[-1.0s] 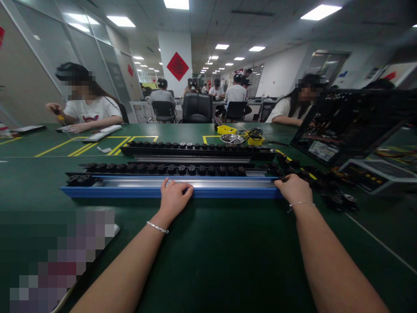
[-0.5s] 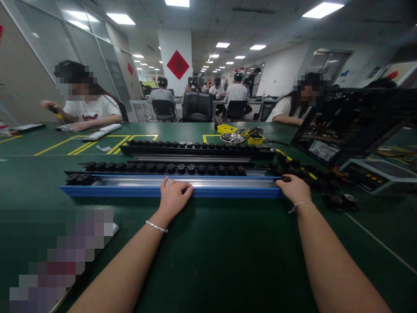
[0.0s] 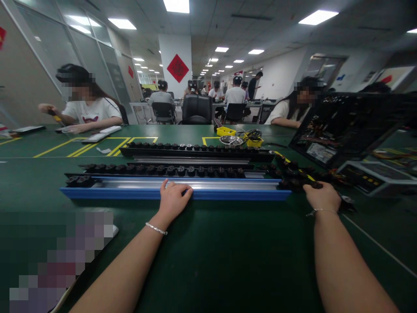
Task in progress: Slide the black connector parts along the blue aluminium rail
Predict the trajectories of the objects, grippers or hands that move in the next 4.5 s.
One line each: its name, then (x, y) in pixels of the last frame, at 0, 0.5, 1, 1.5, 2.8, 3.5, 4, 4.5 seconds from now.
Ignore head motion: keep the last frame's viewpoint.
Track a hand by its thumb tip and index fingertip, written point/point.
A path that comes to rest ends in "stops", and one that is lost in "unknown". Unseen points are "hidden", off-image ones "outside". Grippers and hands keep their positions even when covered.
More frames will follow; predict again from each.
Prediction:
black connector part: (84, 181) (84, 181) hidden hidden (101, 183) (106, 181) (110, 180) (112, 179)
left hand: (192, 189)/(191, 192) (190, 190)/(187, 180) (99, 174)/(88, 170) (97, 180)/(83, 179) (106, 181)/(98, 182) unknown
right hand: (303, 185)/(311, 184) (308, 195)/(311, 188) (288, 179)/(288, 172) (272, 182)/(267, 178) unknown

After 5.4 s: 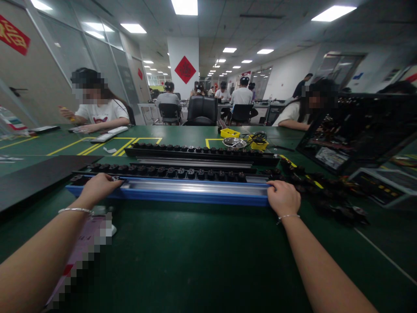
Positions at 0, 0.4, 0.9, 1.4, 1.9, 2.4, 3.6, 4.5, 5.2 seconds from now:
black connector part: (117, 179) (119, 179) (120, 180) (121, 179) (127, 179) (128, 179) (135, 179) (146, 180) (151, 180)
left hand: (122, 181)/(115, 186) (124, 182)/(116, 186) (126, 182)/(119, 186) (126, 182)/(119, 186) (133, 182)/(126, 186) (134, 182)/(127, 187) (141, 182)/(133, 189) (152, 183)/(144, 189) (157, 184)/(150, 188)

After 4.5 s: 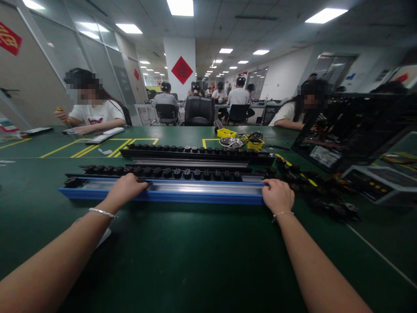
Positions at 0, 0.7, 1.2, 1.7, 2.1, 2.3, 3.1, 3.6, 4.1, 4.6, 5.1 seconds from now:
black connector part: (142, 181) (147, 181) (152, 181) (154, 181) (157, 181) (159, 181) (164, 181) (167, 182) (168, 181) (169, 182) (173, 181)
left hand: (148, 184)/(140, 190) (153, 184)/(146, 189) (157, 184)/(149, 186) (158, 184)/(150, 187) (162, 184)/(154, 187) (164, 184)/(156, 187) (169, 185)/(160, 185) (172, 185)/(163, 185) (174, 185)/(165, 186) (174, 185)/(166, 186) (177, 185)/(169, 185)

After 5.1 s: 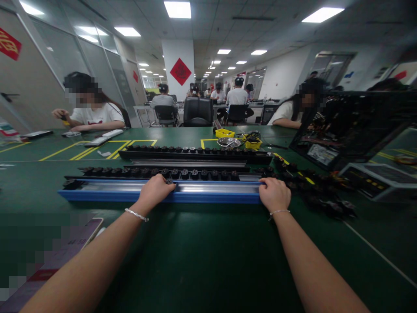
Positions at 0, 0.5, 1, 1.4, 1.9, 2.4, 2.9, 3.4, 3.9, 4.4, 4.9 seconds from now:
black connector part: (170, 182) (172, 182) (174, 182) (175, 182) (178, 182) (180, 182) (182, 183) (184, 183) (185, 183) (189, 183) (191, 182)
left hand: (175, 185)/(166, 185) (176, 186)/(168, 185) (179, 185)/(170, 185) (180, 186)/(172, 184) (183, 186)/(174, 184) (185, 186)/(177, 185) (186, 185)/(178, 184) (189, 185)/(180, 185) (190, 186)/(181, 184) (193, 186)/(184, 184) (194, 186)/(186, 185)

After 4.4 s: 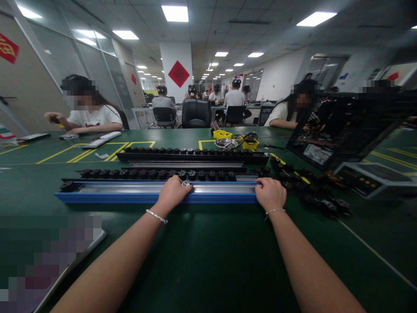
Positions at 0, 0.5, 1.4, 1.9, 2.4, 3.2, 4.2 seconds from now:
black connector part: (186, 183) (188, 183) (192, 184) (195, 184) (199, 183) (203, 184) (204, 187)
left hand: (190, 187)/(182, 185) (192, 187)/(184, 186) (196, 186)/(187, 186) (200, 187)/(191, 186) (203, 187)/(195, 185) (208, 187)/(200, 186) (204, 193)/(198, 190)
right hand: (261, 186)/(256, 182) (261, 185)/(256, 182) (261, 186)/(256, 182) (261, 186)/(256, 182) (261, 186)/(256, 182) (261, 185)/(256, 182) (221, 190)/(218, 181)

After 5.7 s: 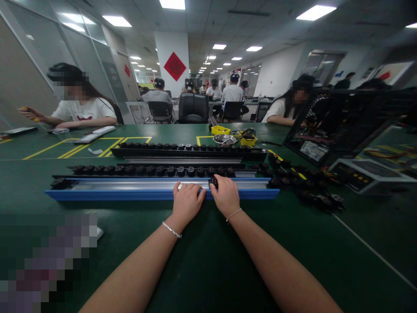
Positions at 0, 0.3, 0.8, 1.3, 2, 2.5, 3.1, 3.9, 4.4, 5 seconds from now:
black connector part: (214, 182) (216, 182) (219, 181) (221, 182) (222, 182) (225, 181) (228, 181) (233, 182) (236, 182) (242, 182)
right hand: (212, 183)/(214, 176) (214, 183)/(217, 176) (217, 184)/(220, 175) (219, 183)/(221, 176) (220, 183)/(222, 176) (224, 183)/(225, 176) (226, 183)/(228, 176) (230, 183)/(232, 177) (234, 183)/(235, 175) (241, 183)/(243, 176)

